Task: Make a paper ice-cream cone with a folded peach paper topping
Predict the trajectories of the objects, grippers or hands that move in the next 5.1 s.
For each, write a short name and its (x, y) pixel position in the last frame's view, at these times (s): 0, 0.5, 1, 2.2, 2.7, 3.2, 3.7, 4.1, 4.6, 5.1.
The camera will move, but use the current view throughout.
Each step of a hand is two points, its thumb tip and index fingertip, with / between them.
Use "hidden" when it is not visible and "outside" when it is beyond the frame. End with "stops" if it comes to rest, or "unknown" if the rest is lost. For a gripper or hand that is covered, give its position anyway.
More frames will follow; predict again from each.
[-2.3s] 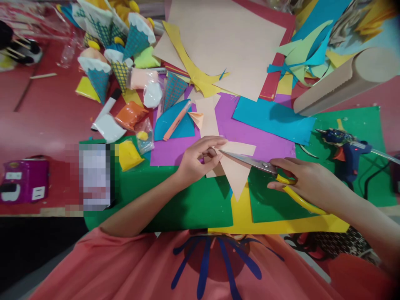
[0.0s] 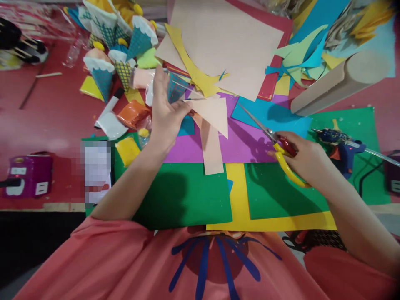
scissors with red and yellow handles: (277, 142) (259, 104) (263, 104) stops
peach paper square with diagonal folds: hidden (229, 156) (228, 160) (237, 137) (231, 144) (229, 144) (225, 136) (225, 137) (228, 143) (225, 145)
right hand: (271, 150)/(271, 134) (265, 115)/(265, 98) (230, 148)/(225, 140) (246, 133)/(239, 118) (235, 146)/(234, 133) (236, 146)/(234, 123) (233, 153)/(230, 150) (234, 153)/(232, 153) (233, 153)/(239, 164) (234, 156)/(238, 166)

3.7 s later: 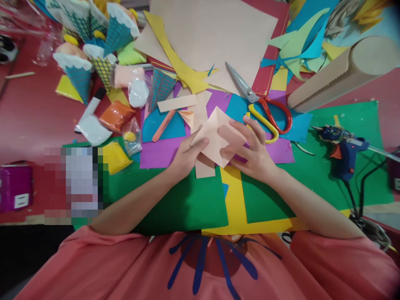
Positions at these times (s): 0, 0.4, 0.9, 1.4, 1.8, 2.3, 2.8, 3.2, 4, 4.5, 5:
peach paper square with diagonal folds: (219, 137) (218, 139) (220, 146) (218, 149) (217, 148) (215, 149) stops
left hand: (210, 137)/(215, 127) (209, 136)/(221, 131) (229, 166)/(230, 150) (227, 167)/(232, 146) (224, 154)/(226, 139) (221, 150)/(218, 134) stops
right hand: (228, 155)/(224, 153) (228, 156)/(226, 156) (226, 157)/(234, 168) (227, 161)/(232, 171) (226, 155)/(233, 160) (232, 150)/(230, 152) (231, 147)/(234, 154) stops

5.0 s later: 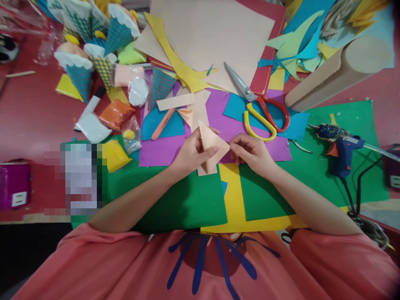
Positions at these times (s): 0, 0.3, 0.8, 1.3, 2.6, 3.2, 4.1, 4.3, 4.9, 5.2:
peach paper square with diagonal folds: (212, 146) (213, 146) (213, 146) (213, 146) (221, 139) (217, 144) (215, 145) (215, 145) (218, 156) (218, 154)
left hand: (220, 148)/(216, 133) (220, 148)/(217, 133) (218, 147)/(217, 133) (218, 147)/(217, 133) (217, 138)/(208, 145) (216, 138)/(206, 144) (215, 135)/(204, 146) (215, 135)/(204, 146) (219, 139)/(206, 150) (217, 137)/(206, 150)
right hand: (227, 145)/(231, 151) (228, 146)/(231, 151) (228, 147)/(231, 152) (228, 147)/(231, 151) (234, 136)/(240, 144) (230, 143)/(235, 148) (231, 144)/(234, 149) (231, 145)/(234, 149) (224, 153)/(229, 160) (224, 153)/(230, 160)

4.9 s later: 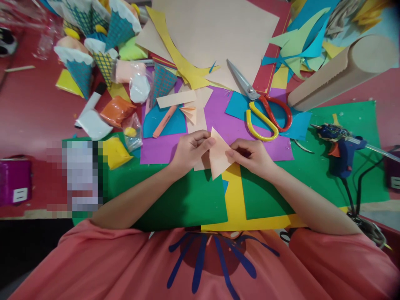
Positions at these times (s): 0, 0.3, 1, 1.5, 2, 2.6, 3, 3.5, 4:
peach paper square with diagonal folds: (219, 155) (220, 153) (220, 155) (220, 157) (219, 158) (238, 148) (238, 149) (235, 150) (228, 153)
left hand: (221, 138)/(208, 148) (219, 135)/(207, 149) (220, 135)/(209, 146) (217, 132)/(210, 142) (215, 133)/(210, 140) (215, 132)/(211, 135) (215, 132)/(209, 136) (213, 137)/(212, 133) (218, 134)/(210, 154)
right hand: (226, 152)/(231, 159) (225, 151)/(231, 159) (226, 152)/(232, 158) (226, 154)/(231, 160) (225, 155)/(231, 161) (237, 134)/(242, 142) (236, 135)/(241, 143) (236, 137)/(239, 146) (230, 143)/(235, 150)

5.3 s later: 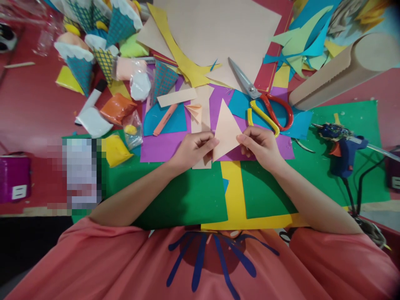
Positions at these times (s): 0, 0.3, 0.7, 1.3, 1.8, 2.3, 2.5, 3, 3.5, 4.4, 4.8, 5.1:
peach paper square with diagonal folds: (226, 133) (225, 131) (229, 126) (233, 123) (234, 122) (236, 120) (237, 119) (237, 119) (221, 146) (239, 144) (239, 136) (236, 130)
left hand: (223, 139)/(208, 153) (224, 139)/(209, 151) (225, 139)/(212, 150) (227, 140)/(212, 148) (225, 138)/(212, 151) (225, 140)/(214, 151) (225, 140)/(214, 150) (225, 142)/(211, 152) (224, 142)/(201, 154) (217, 141)/(209, 155) (212, 132)/(205, 150) (209, 127)/(202, 145)
right hand: (236, 135)/(243, 145) (235, 135)/(241, 142) (242, 128)/(244, 138) (243, 126)/(246, 135) (247, 125)/(248, 136) (249, 123)/(249, 135) (251, 122)/(251, 134) (249, 124)/(249, 135) (227, 151)/(233, 154) (264, 117)/(250, 135) (283, 107)/(241, 123) (247, 128)/(242, 123)

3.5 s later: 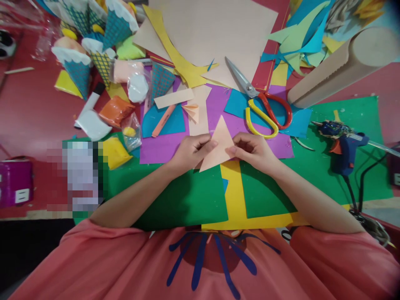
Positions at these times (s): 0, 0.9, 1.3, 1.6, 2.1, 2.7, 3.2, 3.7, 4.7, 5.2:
peach paper square with diagonal folds: (219, 147) (237, 144) (237, 136) (233, 130) (247, 142) (230, 142) (222, 143) (223, 136) (223, 126) (226, 130)
left hand: (222, 142)/(200, 154) (216, 141)/(207, 156) (209, 132)/(203, 150) (207, 127)/(201, 146) (223, 146)/(213, 156) (216, 147)/(223, 133) (215, 144)/(220, 138) (214, 136)/(214, 124) (198, 131)/(209, 127) (213, 140)/(213, 132)
right hand: (225, 151)/(232, 154) (262, 116)/(248, 134) (281, 106)/(239, 122) (245, 128)/(240, 122) (240, 141)/(231, 133) (225, 148)/(229, 144) (228, 145)/(225, 139) (232, 138)/(228, 135) (239, 133)/(234, 128) (235, 143)/(237, 133)

